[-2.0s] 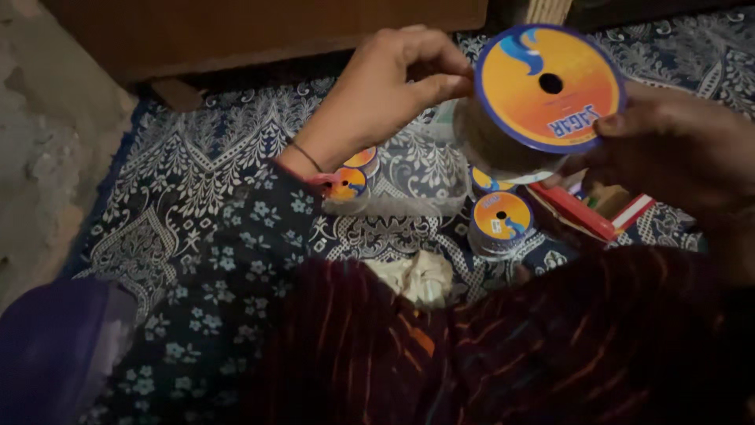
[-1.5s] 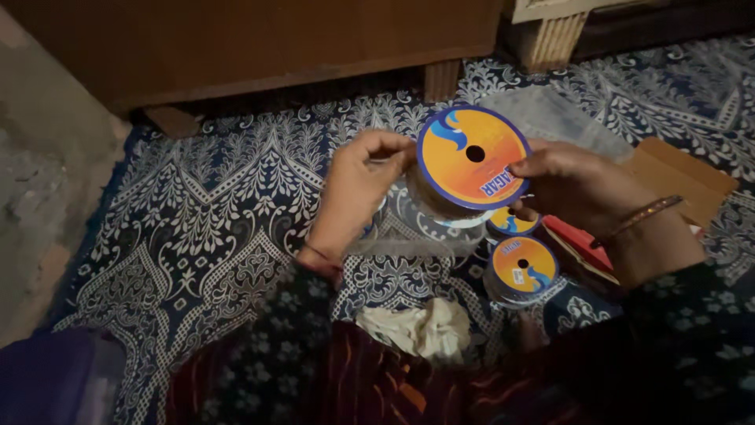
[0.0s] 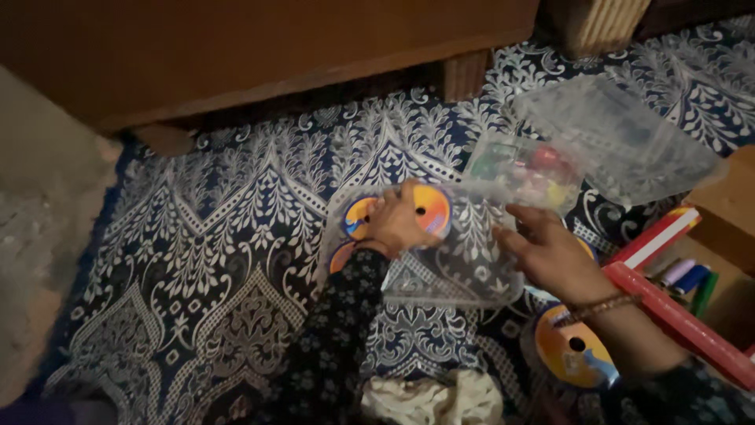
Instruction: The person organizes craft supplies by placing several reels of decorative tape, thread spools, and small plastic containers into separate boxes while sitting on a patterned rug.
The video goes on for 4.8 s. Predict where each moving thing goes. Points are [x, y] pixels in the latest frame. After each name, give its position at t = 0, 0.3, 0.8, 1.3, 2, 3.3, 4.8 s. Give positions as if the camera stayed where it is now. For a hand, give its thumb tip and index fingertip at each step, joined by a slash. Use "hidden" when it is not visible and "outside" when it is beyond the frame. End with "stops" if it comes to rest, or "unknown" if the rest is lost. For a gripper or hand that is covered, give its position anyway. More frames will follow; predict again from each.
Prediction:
orange and blue tape reel with white sticker: [574, 345] [574, 345] [574, 345] [595, 356] [418, 252] [421, 273] [407, 268]
left hand: [442, 244]/[417, 179] [448, 248]/[421, 189] [485, 239]/[454, 188] [586, 395]/[621, 309] [443, 269]/[402, 221] [454, 262]/[429, 231] [447, 242]/[433, 213]
right hand: [497, 231]/[510, 213] [506, 226]/[506, 212] [599, 184]/[585, 171] [644, 178]/[621, 166] [577, 215]/[569, 204] [566, 217]/[556, 207] [581, 213]/[566, 204]

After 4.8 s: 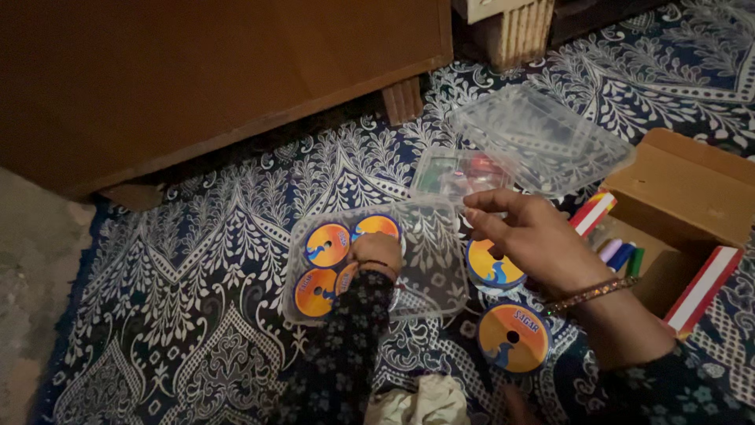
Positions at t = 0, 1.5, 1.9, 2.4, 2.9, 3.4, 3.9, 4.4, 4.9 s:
orange and blue reel of decorative tape: [376, 233] [385, 230] [373, 234] [362, 240] stops
orange and blue reel of decorative tape: [495, 262] [495, 262] [495, 262] [516, 249] [448, 224] [397, 243] [399, 242] [406, 253] [418, 245]
left hand: [398, 256]/[382, 231] [416, 257]/[413, 221] [407, 242]/[402, 212] [518, 272]/[516, 213] [457, 246]/[414, 193] [424, 259]/[370, 209] [412, 252]/[371, 222] [395, 254]/[392, 238] [412, 256]/[396, 232]
right hand: [472, 216]/[468, 209] [472, 224]/[466, 214] [485, 211]/[479, 202] [530, 170]/[518, 166] [517, 189]/[513, 176] [435, 270]/[430, 213] [437, 253]/[432, 231] [417, 269]/[428, 256] [452, 249]/[452, 248]

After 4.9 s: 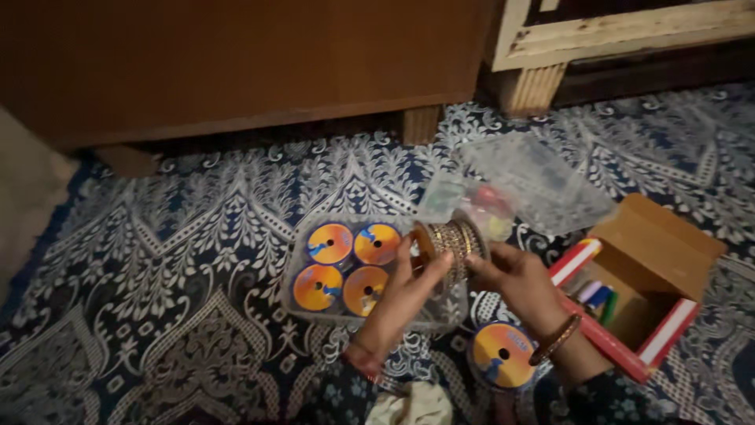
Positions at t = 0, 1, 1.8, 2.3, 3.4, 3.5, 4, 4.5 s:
orange and blue reel of decorative tape: [448, 249] [428, 293] [439, 292] [439, 292] [439, 292] [439, 292] [439, 292] hidden
orange and blue reel of gold decorative tape: [504, 355] [504, 355] [499, 318] [472, 275] [440, 262] [439, 264] [497, 316] [461, 267]
left hand: [441, 258]/[423, 235] [411, 293]/[400, 278] [512, 351]/[483, 282] [479, 307]/[429, 238] [420, 267]/[409, 248] [425, 268]/[420, 254] [457, 326]/[462, 278] [429, 312]/[446, 268]
right hand: [472, 260]/[469, 260] [450, 316]/[435, 308] [525, 289]/[528, 274] [496, 284]/[483, 251] [471, 274]/[470, 265] [464, 279]/[463, 270] [512, 245]/[509, 234] [487, 268]/[476, 257]

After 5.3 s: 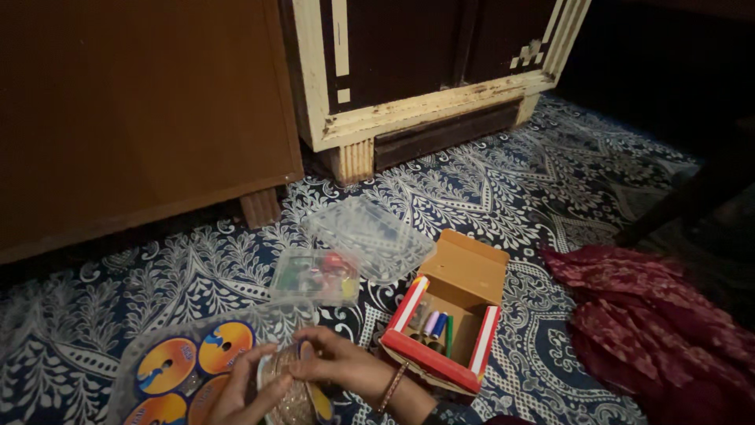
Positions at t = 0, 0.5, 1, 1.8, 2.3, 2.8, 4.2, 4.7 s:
orange and blue reel of gold decorative tape: [287, 384] [286, 381] [280, 381] [278, 388] [281, 391] [278, 370] [254, 335] [263, 331]
left hand: [282, 381]/[275, 347] [258, 377]/[264, 363] [259, 373]/[245, 356] [252, 373]/[253, 352] [252, 375]/[250, 349] [263, 401]/[249, 362] [280, 348]/[256, 316] [288, 346]/[262, 316]
right hand: [295, 367]/[292, 338] [284, 392]/[292, 340] [289, 396]/[292, 351] [282, 397]/[270, 358] [278, 383]/[265, 349] [281, 371]/[300, 329] [328, 328]/[331, 319] [311, 358]/[310, 343]

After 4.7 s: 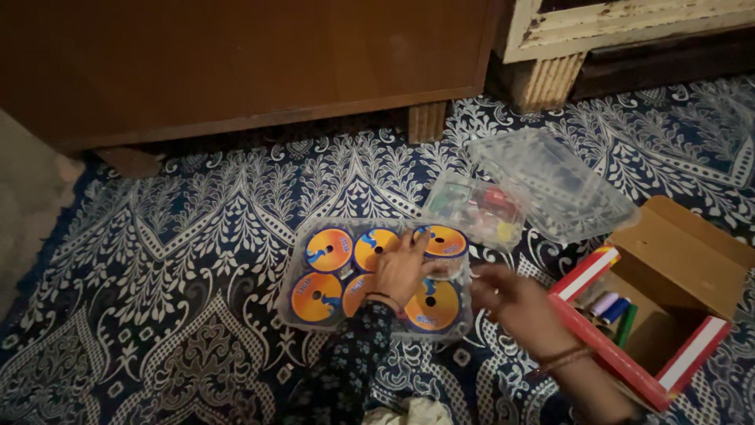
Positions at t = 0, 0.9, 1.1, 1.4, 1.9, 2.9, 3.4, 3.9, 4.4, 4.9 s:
orange and blue reel of decorative tape: [432, 303] [425, 305] [422, 305] [424, 318] [438, 307] [429, 328] stops
orange and blue reel of gold decorative tape: [440, 248] [432, 252] [431, 255] [431, 274] stops
clear plastic lid: [553, 185] [553, 185] [553, 185] [553, 185] [553, 185] [553, 185] [553, 185] [549, 188] [470, 204] [381, 297]
large clear plastic container: [375, 279] [375, 279] [375, 279] [375, 279] [375, 279] [379, 282] [373, 299] [381, 304] [374, 325] [374, 325]
left hand: [445, 267]/[425, 229] [416, 262]/[416, 238] [422, 262]/[425, 249] [431, 295]/[427, 291] [458, 300]/[435, 276] [289, 303]/[278, 295] [291, 315]/[281, 322] [299, 293]/[289, 300] [283, 264]/[286, 272] [305, 302]/[301, 302]
right hand: [475, 291]/[473, 275] [431, 337]/[427, 310] [432, 346]/[432, 328] [476, 335]/[475, 305] [474, 361]/[474, 328] [461, 353]/[458, 317] [468, 307]/[470, 305] [573, 225]/[567, 229] [562, 232]/[552, 230] [472, 299]/[475, 302]

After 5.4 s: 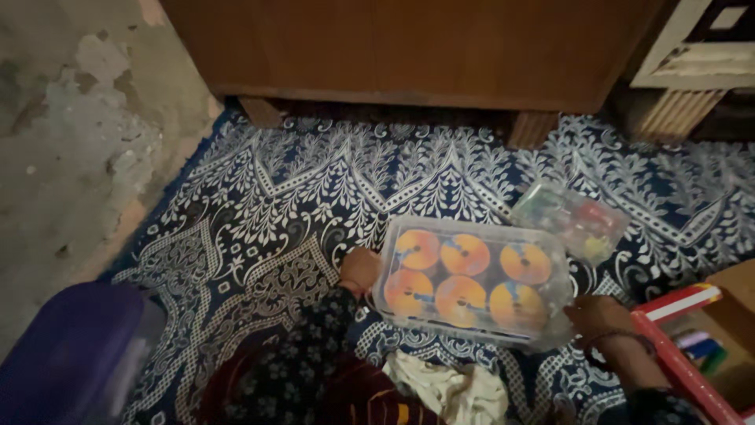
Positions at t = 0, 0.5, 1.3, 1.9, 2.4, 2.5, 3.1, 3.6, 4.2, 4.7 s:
clear plastic lid: [472, 281] [470, 288] [473, 286] [472, 287] [485, 301] [492, 301] [511, 290] [492, 281] [511, 284] [503, 280]
large clear plastic container: [467, 286] [467, 286] [467, 286] [467, 286] [467, 286] [467, 286] [467, 286] [476, 283] [486, 282] [486, 282]
left hand: [385, 259]/[378, 262] [384, 264]/[374, 271] [387, 257]/[380, 237] [398, 263]/[393, 238] [418, 301]/[401, 264] [434, 330]/[431, 285] [430, 336]/[449, 306] [436, 302]/[440, 273] [434, 309]/[437, 274] [444, 311]/[438, 271]
right hand: [575, 337]/[571, 317] [567, 340]/[569, 328] [558, 307]/[571, 270] [547, 311]/[567, 271] [552, 356]/[549, 319] [543, 384]/[534, 333] [527, 355]/[534, 312] [531, 312]/[578, 309] [526, 326]/[548, 288] [534, 330]/[540, 310]

